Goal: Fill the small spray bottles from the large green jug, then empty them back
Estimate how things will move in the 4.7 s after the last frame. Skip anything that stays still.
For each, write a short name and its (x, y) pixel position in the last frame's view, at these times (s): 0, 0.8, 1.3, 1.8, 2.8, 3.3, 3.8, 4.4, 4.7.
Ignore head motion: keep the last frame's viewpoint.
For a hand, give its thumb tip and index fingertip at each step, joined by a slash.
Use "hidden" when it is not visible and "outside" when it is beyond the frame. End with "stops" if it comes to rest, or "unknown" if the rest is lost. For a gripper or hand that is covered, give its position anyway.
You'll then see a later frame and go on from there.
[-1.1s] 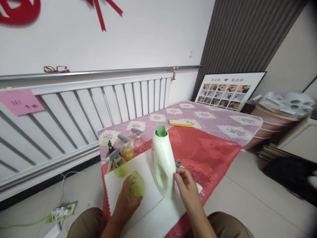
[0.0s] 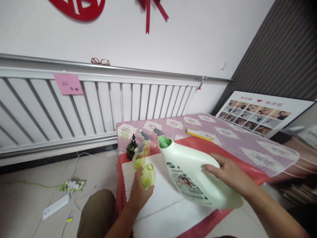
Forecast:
large pale green jug: (197, 175) (202, 177) (201, 175) (207, 180) (208, 180) stops
right hand: (202, 165)/(203, 165) (193, 164)/(199, 168) (192, 162)/(197, 165) (194, 163)/(200, 167) (189, 165)/(199, 166) stops

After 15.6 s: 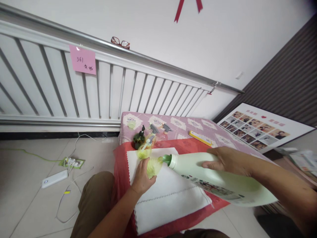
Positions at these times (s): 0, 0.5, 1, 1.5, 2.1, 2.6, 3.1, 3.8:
large pale green jug: (216, 176) (216, 176) (216, 176) (217, 178) (215, 179) (207, 171) (183, 157) (184, 159)
right hand: (201, 163)/(211, 165) (200, 163)/(210, 165) (201, 163)/(211, 165) (200, 163)/(211, 166) (200, 164)/(209, 167) (214, 157)/(213, 162) (189, 159)/(188, 161) (195, 178)/(195, 176)

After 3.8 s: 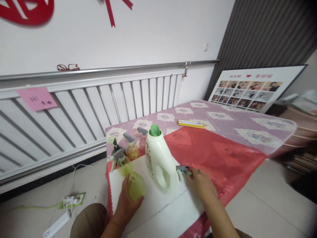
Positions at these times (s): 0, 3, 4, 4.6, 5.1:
round ribbed yellow spray bottle: (136, 186) hidden (145, 206) stops
grey trigger spray head: (184, 171) (140, 192) (144, 187) (141, 195) (141, 191)
right hand: (188, 174)/(188, 171) (145, 200)/(138, 189) (145, 196)/(140, 190) (145, 200)/(139, 194) (146, 199)/(139, 193)

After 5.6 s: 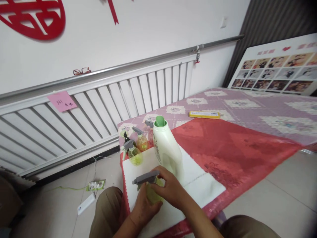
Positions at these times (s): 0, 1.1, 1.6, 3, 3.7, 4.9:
grey trigger spray head: (147, 178) (148, 178) (148, 177) (149, 168) (149, 173) hidden
left hand: (159, 201)/(153, 181) (160, 201)/(151, 177) (159, 202)/(154, 181) (160, 202)/(150, 175) (160, 202)/(150, 176) (156, 204)/(148, 174)
right hand: (154, 184)/(150, 178) (153, 186)/(148, 179) (153, 184)/(146, 179) (150, 176)/(152, 177) (146, 180)/(147, 176) unknown

